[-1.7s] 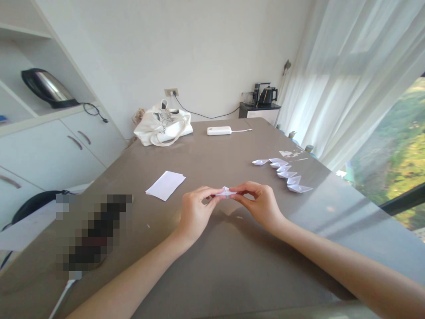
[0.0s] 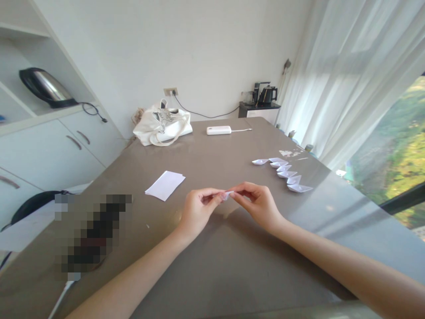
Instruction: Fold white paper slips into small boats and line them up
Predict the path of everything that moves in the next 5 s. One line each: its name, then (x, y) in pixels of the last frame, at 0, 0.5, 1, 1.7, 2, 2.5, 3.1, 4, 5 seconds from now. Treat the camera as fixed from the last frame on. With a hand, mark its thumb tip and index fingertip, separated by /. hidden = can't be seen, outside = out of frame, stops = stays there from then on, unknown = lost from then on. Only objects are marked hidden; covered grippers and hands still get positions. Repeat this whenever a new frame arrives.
white folded paper boat: (226, 195) (227, 200) (229, 197) (228, 203) (226, 204) (223, 206) (222, 204) (227, 197) (229, 200)
left hand: (227, 194)/(229, 195) (229, 195)/(230, 199) (226, 195)/(228, 200) (228, 197)/(228, 208) (230, 199)/(227, 209) (228, 197)/(228, 202) (225, 193)/(226, 197) (229, 197)/(232, 196) (232, 202)/(231, 195)
right hand: (231, 195)/(227, 194) (230, 194)/(228, 198) (233, 190)/(232, 196) (230, 195)/(229, 199) (229, 198)/(226, 202) (226, 213)/(230, 214) (226, 207)/(228, 213) (229, 200)/(228, 203) (230, 199)/(230, 200)

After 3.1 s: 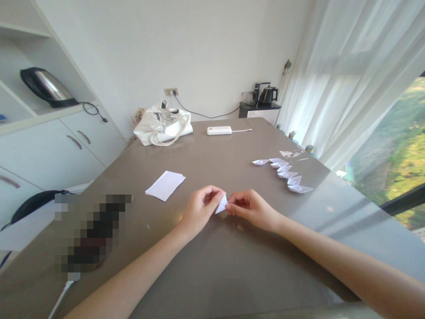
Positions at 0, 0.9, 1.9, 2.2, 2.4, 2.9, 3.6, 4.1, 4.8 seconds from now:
white folded paper boat: (222, 204) (228, 197) (229, 200) (230, 201) (231, 201) (231, 205) (227, 200) (229, 197) (226, 200)
left hand: (226, 193)/(226, 197) (229, 197)/(233, 196) (232, 202)/(231, 195) (233, 202)/(233, 196) (233, 205)/(234, 196) (232, 203)/(232, 203) (228, 199)/(227, 196) (230, 201)/(228, 206) (226, 197)/(225, 200)
right hand: (226, 207)/(228, 214) (230, 200)/(228, 203) (230, 199)/(231, 200) (230, 201)/(233, 197) (230, 203)/(235, 195) (231, 205)/(239, 201) (226, 206)/(231, 210) (229, 203)/(234, 207) (225, 207)/(230, 214)

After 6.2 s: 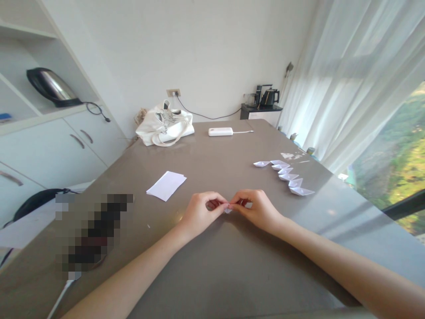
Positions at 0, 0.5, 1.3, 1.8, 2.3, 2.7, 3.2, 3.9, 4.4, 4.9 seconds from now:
white folded paper boat: (228, 208) (227, 195) (226, 201) (227, 199) (224, 199) (226, 200) stops
left hand: (230, 205)/(230, 207) (221, 192)/(219, 194) (225, 199)/(227, 197) (233, 211)/(229, 193) (228, 200)/(228, 198) (229, 201)/(228, 198) (230, 200)/(229, 202) (232, 203)/(228, 209) (227, 203)/(221, 211) (224, 199)/(225, 211)
right hand: (230, 206)/(231, 210) (235, 193)/(235, 196) (235, 200)/(233, 201) (235, 196)/(237, 198) (235, 197)/(240, 200) (228, 205)/(229, 208) (230, 203)/(235, 210) (230, 202)/(233, 207) (230, 198)/(232, 210) (232, 197)/(235, 208)

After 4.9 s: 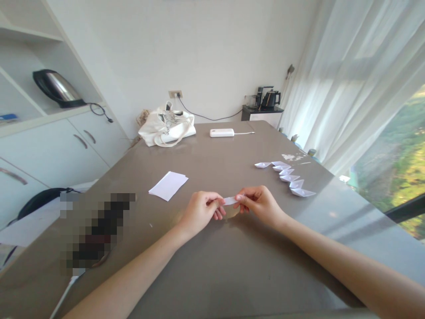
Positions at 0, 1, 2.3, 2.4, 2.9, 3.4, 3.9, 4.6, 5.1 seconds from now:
left hand: (226, 199)/(227, 211) (233, 206)/(230, 205) (234, 204)/(232, 197) (231, 199)/(232, 198) (231, 199)/(233, 198) (230, 201)/(229, 200) (232, 204)/(230, 209) (233, 204)/(234, 209) (237, 206)/(234, 213)
right hand: (234, 197)/(236, 209) (231, 205)/(226, 196) (234, 201)/(233, 202) (234, 201)/(233, 203) (234, 203)/(231, 203) (231, 200)/(230, 203) (234, 201)/(236, 209) (232, 203)/(233, 212) (232, 209)/(230, 208)

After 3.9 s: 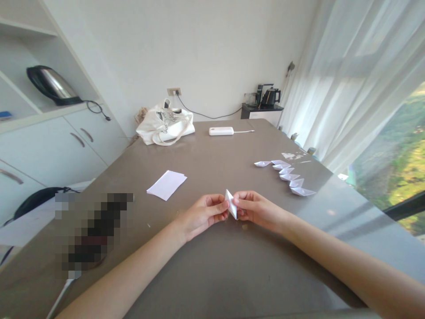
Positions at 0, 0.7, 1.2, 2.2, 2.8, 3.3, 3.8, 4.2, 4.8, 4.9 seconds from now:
right hand: (234, 201)/(235, 209) (231, 203)/(232, 211) (231, 209)/(230, 208) (232, 209)/(230, 201) (232, 208)/(233, 202) (233, 209)/(234, 200) (233, 207)/(229, 195) (231, 209)/(230, 199) stops

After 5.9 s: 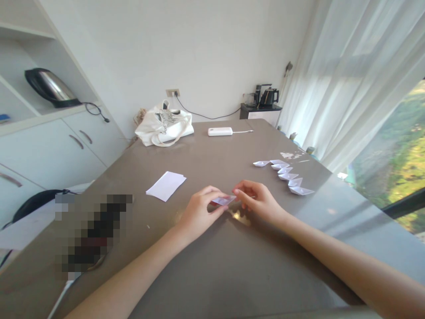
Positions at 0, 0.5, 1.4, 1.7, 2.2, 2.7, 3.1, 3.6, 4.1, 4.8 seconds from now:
white folded paper boat: (224, 200) (223, 200) (237, 187) (265, 166) stops
white paper slip: (166, 186) (166, 186) (166, 186) (166, 186) (166, 186) (166, 186) (166, 186) (166, 186) (166, 186) (173, 181)
left hand: (227, 206)/(232, 199) (226, 206)/(227, 196) (221, 191)/(224, 196) (224, 196)/(226, 201) (226, 198)/(227, 201) (227, 198)/(228, 201) (226, 198)/(228, 201) (226, 198)/(227, 201) (188, 182)/(186, 179) (170, 183)/(170, 188)
right hand: (235, 192)/(233, 195) (233, 198)/(234, 199) (247, 183)/(247, 181) (275, 164)/(273, 163) (275, 165)/(273, 165) (276, 164)/(273, 163) (275, 166)/(268, 164) (273, 166)/(268, 166) (261, 171)/(255, 172) (241, 193)/(234, 196)

